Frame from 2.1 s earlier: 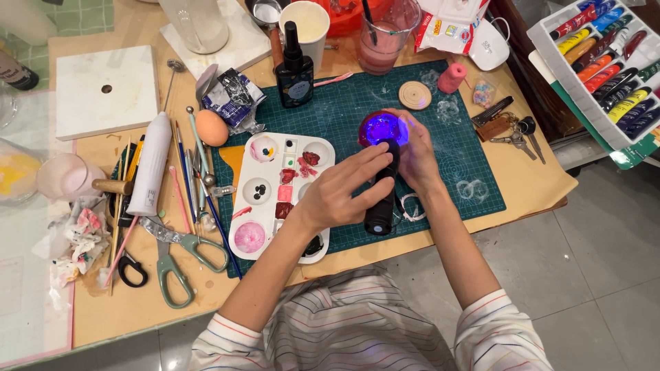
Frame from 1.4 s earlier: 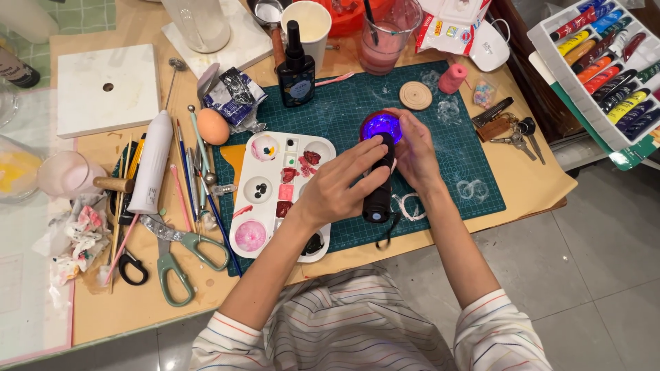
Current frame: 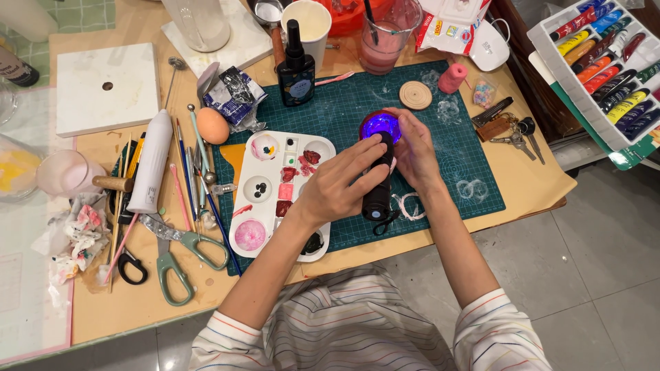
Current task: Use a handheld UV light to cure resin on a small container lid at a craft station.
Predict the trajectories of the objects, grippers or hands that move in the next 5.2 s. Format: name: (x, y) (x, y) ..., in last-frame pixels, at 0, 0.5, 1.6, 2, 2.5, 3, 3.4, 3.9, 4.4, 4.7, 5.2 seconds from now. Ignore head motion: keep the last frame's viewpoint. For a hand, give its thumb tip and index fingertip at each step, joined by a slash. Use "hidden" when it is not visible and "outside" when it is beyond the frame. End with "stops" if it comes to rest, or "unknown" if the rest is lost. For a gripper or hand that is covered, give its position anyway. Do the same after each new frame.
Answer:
black UV flashlight: (377, 178) (375, 174) (374, 173) (373, 172) (374, 172) (362, 174) stops
left hand: (377, 177)/(382, 165) (375, 176)/(381, 161) (386, 180)/(377, 162) (386, 180)/(375, 163) (383, 180)/(375, 162) (373, 176)/(363, 161) stops
right hand: (404, 117)/(386, 111) (404, 116)/(386, 112) (405, 120)/(387, 112) (404, 120)/(387, 113) (404, 119)/(386, 114) (384, 131)/(380, 113) (382, 131)/(381, 115) (383, 132)/(380, 115) (399, 123)/(382, 115) (386, 127)/(382, 115) (385, 127)/(383, 114)

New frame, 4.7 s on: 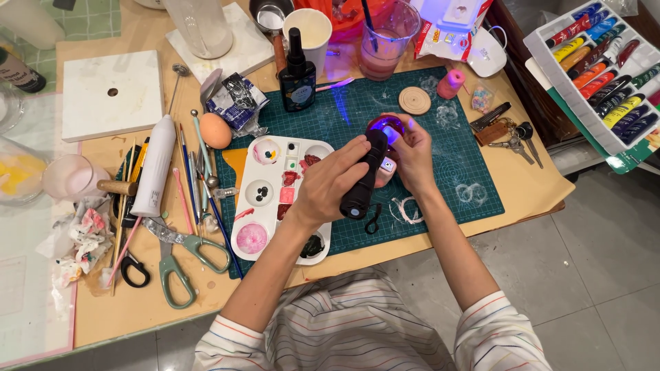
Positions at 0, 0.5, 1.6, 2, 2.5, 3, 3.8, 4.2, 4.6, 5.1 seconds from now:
left hand: (376, 178)/(363, 163) (376, 178)/(364, 162) (373, 175)/(363, 161) (372, 175)/(362, 161) (375, 174)/(359, 159) (369, 173)/(359, 159) (369, 171)/(357, 157) (388, 184)/(368, 164) (387, 184)/(371, 164) (382, 180)/(377, 163)
right hand: (387, 128)/(383, 117) (386, 128)/(384, 116) (381, 136)/(383, 116) (383, 133)/(382, 115) (392, 125)/(385, 115) (403, 120)/(387, 114) (412, 116)/(390, 112) stops

